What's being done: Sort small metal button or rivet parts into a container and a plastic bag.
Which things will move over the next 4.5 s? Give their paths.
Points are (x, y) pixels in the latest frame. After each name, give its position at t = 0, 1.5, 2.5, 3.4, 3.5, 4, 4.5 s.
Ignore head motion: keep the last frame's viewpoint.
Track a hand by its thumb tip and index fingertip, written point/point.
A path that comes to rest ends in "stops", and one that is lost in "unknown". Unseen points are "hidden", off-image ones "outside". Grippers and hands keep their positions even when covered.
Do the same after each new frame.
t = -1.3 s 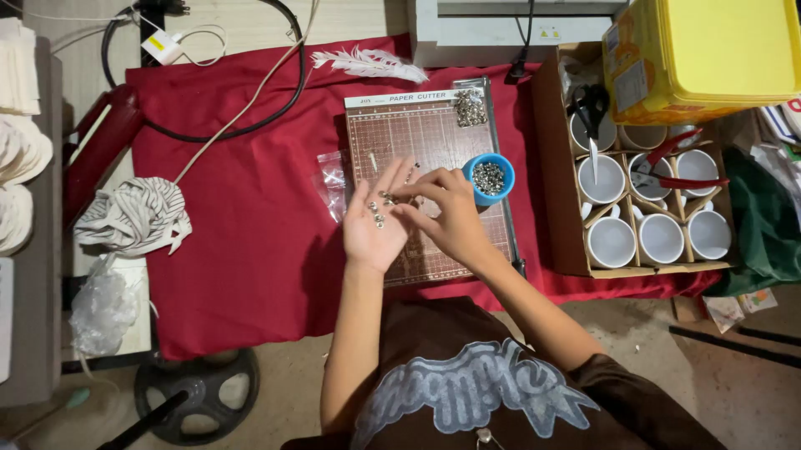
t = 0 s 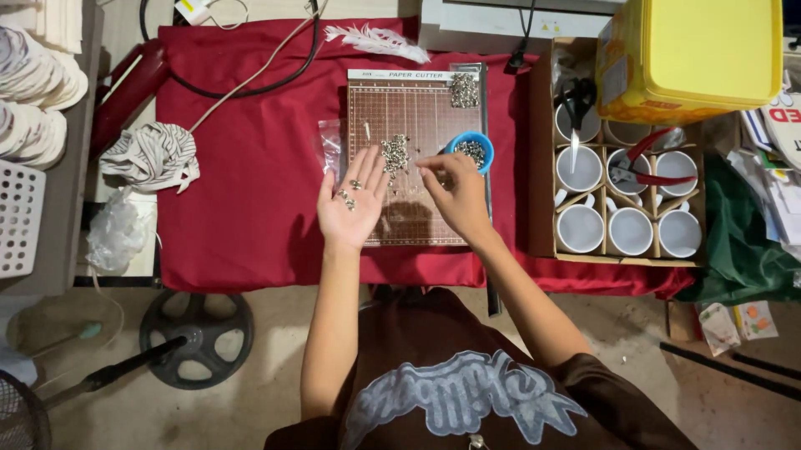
handful of small metal rivets: (349, 196) (356, 170) (332, 180) (354, 184) (353, 184) (331, 186) (341, 187)
left hand: (329, 170)/(365, 148) (318, 136)/(383, 123) (328, 150)/(348, 131) (332, 144)/(381, 132) (330, 146)/(378, 132) (310, 153)/(342, 132) (314, 150)/(362, 140)
right hand: (423, 172)/(421, 164) (380, 170)/(380, 154) (399, 188)/(400, 181) (365, 168)/(372, 156) (375, 166)/(376, 156) (391, 183)/(391, 177) (357, 174)/(364, 165)

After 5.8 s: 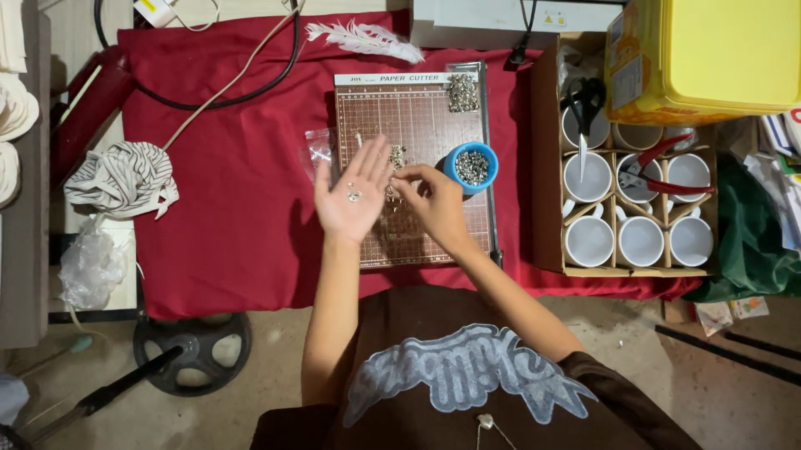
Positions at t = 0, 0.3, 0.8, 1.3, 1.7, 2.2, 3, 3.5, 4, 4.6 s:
left hand: (321, 158)/(372, 137) (319, 158)/(369, 139) (326, 159)/(385, 140) (314, 161)/(370, 139) (323, 160)/(384, 138) (309, 159)/(366, 133) (309, 165)/(363, 139) (325, 160)/(385, 138) (309, 165)/(339, 140) (341, 158)/(372, 138)
right hand: (395, 184)/(399, 175) (408, 201)/(409, 184) (375, 202)/(379, 193) (397, 194)/(400, 186) (372, 203)/(378, 194) (402, 192)/(404, 177) (399, 190)/(404, 185) (369, 203)/(371, 186) (416, 195)/(408, 176) (472, 177)/(466, 167)

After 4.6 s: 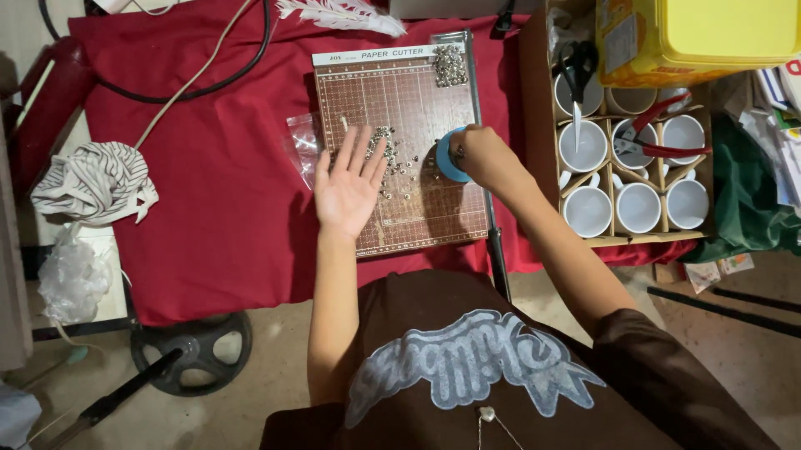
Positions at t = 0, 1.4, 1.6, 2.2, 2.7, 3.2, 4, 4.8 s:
handful of small metal rivets: hidden (379, 176) (385, 187) (344, 179) (352, 177) (341, 177) (357, 180) (364, 183)
left hand: (323, 149)/(355, 125) (373, 145)/(398, 133) (383, 154)/(404, 141) (332, 147)/(353, 131) (330, 149)/(365, 125) (320, 149)/(353, 124) (310, 149)/(372, 122) (323, 152)/(383, 130)
right hand: (461, 159)/(454, 150) (402, 176)/(381, 161) (390, 177)/(380, 163) (399, 166)/(396, 160) (374, 176)/(374, 160) (389, 169)/(392, 160) (371, 182)/(370, 165) (378, 173)/(382, 162)

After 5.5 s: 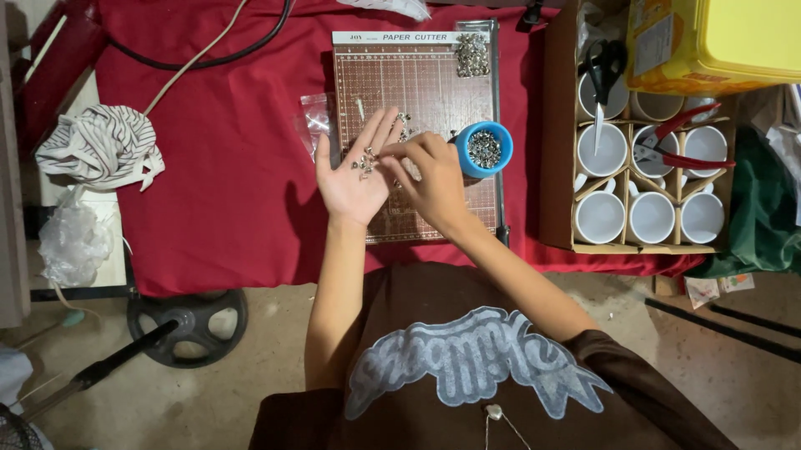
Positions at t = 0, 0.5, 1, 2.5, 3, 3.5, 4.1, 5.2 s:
left hand: (319, 133)/(381, 109) (317, 135)/(377, 112) (319, 127)/(381, 104) (337, 133)/(401, 118) (319, 133)/(381, 109) (323, 130)/(385, 102) (313, 130)/(370, 102) (326, 128)/(387, 100)
right hand: (387, 162)/(389, 149) (410, 158)/(412, 151) (401, 153)/(406, 131) (385, 161)/(392, 153) (409, 168)/(408, 155) (376, 176)/(379, 163) (389, 173)/(392, 160) (368, 170)/(382, 161)

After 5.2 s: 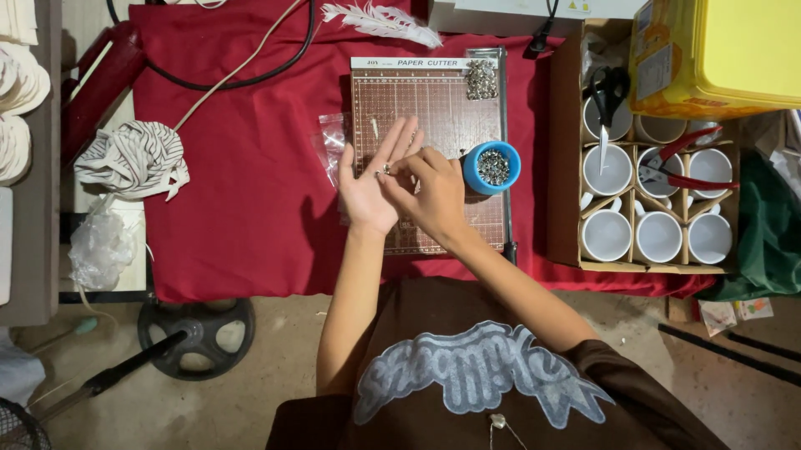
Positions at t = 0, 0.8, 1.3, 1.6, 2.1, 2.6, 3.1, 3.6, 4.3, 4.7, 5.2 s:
blue round container of rivets: (492, 167) (492, 167) (492, 167) (492, 167) (492, 167) (502, 169) (529, 205) (521, 200) (521, 194) (523, 190) (516, 183)
pile of small metal rivets: (414, 153) (414, 153) (414, 153) (414, 153) (414, 153) (431, 166) hidden hidden (447, 174) (470, 167) (478, 176)
left hand: (345, 143)/(403, 118) (356, 145)/(410, 132) (344, 150)/(391, 130) (357, 148)/(406, 134) (373, 150)/(355, 127) (448, 174)/(415, 122) (480, 182)/(451, 115) (469, 144)/(465, 122) (454, 142)/(458, 125) (471, 170)/(474, 142) (467, 198)/(471, 192)
right hand: (384, 183)/(397, 175) (393, 181)/(396, 167) (405, 173)/(408, 157) (386, 181)/(389, 171) (424, 178)/(424, 156) (476, 191)/(502, 140) (503, 225)/(538, 181) (492, 221)/(527, 178) (494, 219)/(521, 172) (494, 218)/(522, 169) (488, 209)/(514, 161)

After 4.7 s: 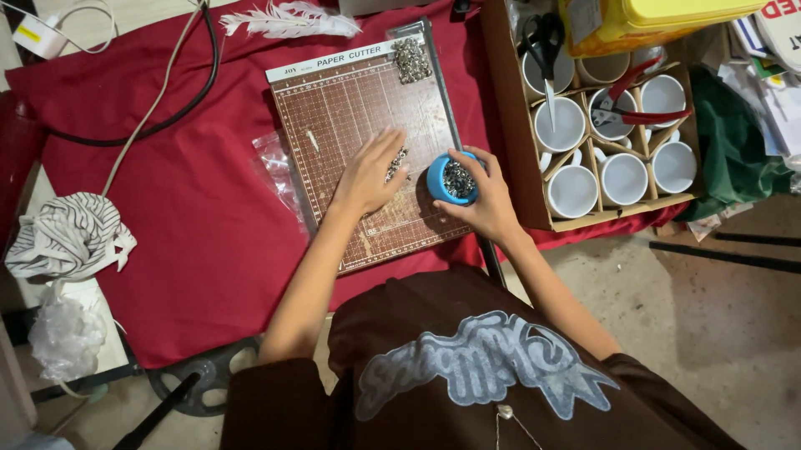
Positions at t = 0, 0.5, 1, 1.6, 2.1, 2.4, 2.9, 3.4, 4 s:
blue round container of rivets: (454, 179) (447, 173) (433, 159) (417, 167) (414, 166) stops
pile of small metal rivets: (396, 166) (407, 172) (369, 185) stops
left hand: (406, 162)/(404, 130) (411, 190)/(414, 181) (371, 199)/(331, 171) (384, 196)/(343, 161) (379, 188)/(338, 155) (374, 186)/(338, 155) (373, 185)/(340, 153) (372, 186)/(339, 151) (366, 186)/(338, 156)
right hand: (439, 207)/(453, 153) (431, 200)/(444, 146) (418, 187)/(429, 131) (403, 192)/(417, 140) (399, 193)/(415, 139) (423, 163)/(423, 150) stops

